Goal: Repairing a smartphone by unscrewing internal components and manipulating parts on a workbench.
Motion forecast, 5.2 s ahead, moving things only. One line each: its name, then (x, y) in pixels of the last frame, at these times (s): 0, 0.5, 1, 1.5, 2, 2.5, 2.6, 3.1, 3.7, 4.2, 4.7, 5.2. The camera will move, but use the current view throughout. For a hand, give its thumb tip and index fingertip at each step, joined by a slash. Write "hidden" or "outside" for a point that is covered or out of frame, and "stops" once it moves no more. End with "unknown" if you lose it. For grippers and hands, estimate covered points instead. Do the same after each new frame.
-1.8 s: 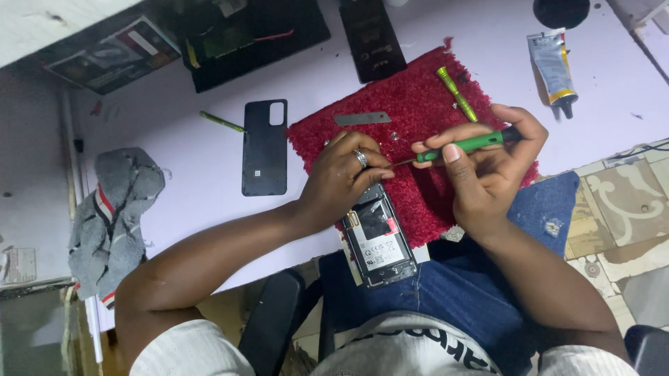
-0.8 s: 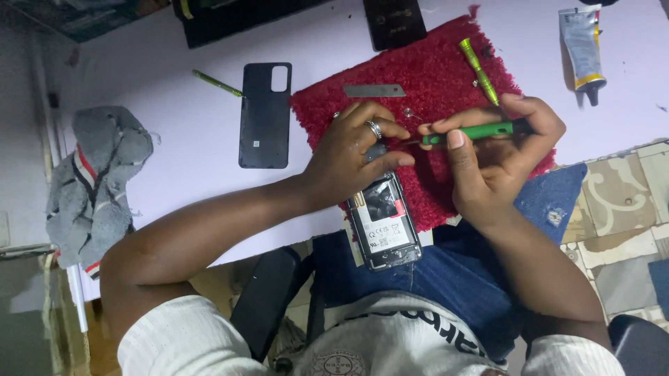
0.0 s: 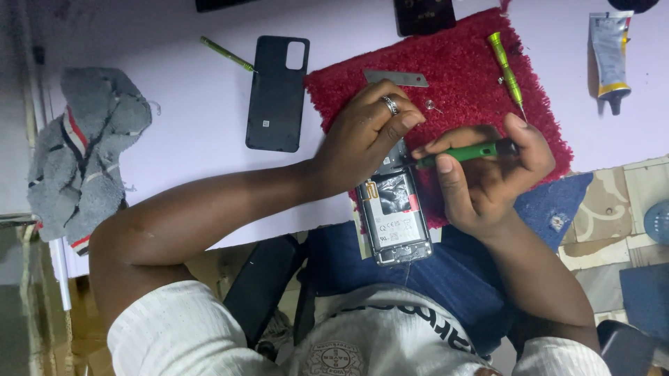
green screwdriver with black cap: (465, 154) (416, 172) (408, 166) (402, 161) (399, 165) (398, 168) (403, 161) (392, 147) (408, 155) (417, 121) (424, 144) (475, 7)
left hand: (414, 116)/(422, 119) (415, 118)/(421, 121) (411, 124)/(417, 124) (409, 129)/(415, 127) (415, 134)/(418, 134) (410, 121)/(410, 131) (409, 125)/(407, 137) (400, 129)/(398, 129) (405, 92)/(395, 96) (390, 97)/(393, 66) (403, 98)/(401, 70) (401, 102)/(399, 79)
right hand: (444, 157)/(503, 131) (423, 191)/(426, 160) (411, 177)/(382, 145) (396, 178)/(391, 138) (385, 186)/(393, 146) (401, 181)/(396, 139) (390, 183)/(402, 129) (392, 168)/(381, 126) (392, 181)/(396, 137) (415, 155)/(399, 91) (416, 163)/(401, 130) (446, 41)/outside

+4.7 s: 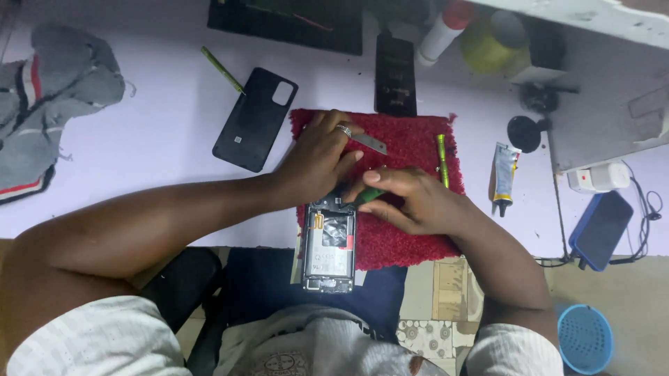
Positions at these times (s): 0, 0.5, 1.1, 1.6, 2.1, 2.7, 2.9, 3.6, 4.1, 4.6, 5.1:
green screwdriver with black cap: (368, 195) (425, 110) (404, 114) (399, 115) (399, 115) (400, 115) (399, 116) (403, 120) (359, 118) (342, 133) (334, 135)
left hand: (359, 155)/(363, 134) (357, 158)/(360, 140) (350, 155)/(354, 150) (351, 156)/(356, 150) (339, 154)/(356, 147) (335, 145)/(358, 125) (331, 135)/(353, 119) (335, 131)/(351, 130) (327, 105)/(343, 110) (319, 97)/(336, 99) (315, 94)/(333, 97)
right hand: (358, 209)/(353, 179) (401, 125)/(451, 70) (386, 124)/(416, 83) (381, 130)/(408, 86) (381, 130)/(408, 86) (382, 130)/(407, 87) (383, 131)/(408, 88) (387, 133)/(422, 89) (345, 132)/(378, 85) (331, 149)/(359, 104) (324, 153)/(349, 107)

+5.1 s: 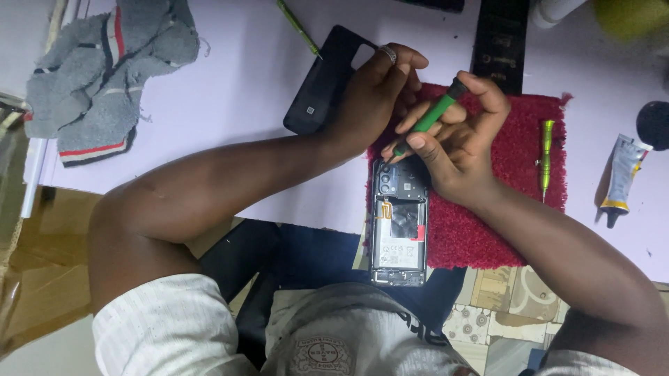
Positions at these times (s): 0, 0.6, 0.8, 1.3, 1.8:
green screwdriver with black cap: (430, 118) (430, 119) (431, 118) (429, 126) (406, 160)
right hand: (412, 138)/(458, 85) (412, 139)/(460, 84) (412, 140)/(461, 84) (409, 147)/(460, 97) (407, 167)/(426, 143)

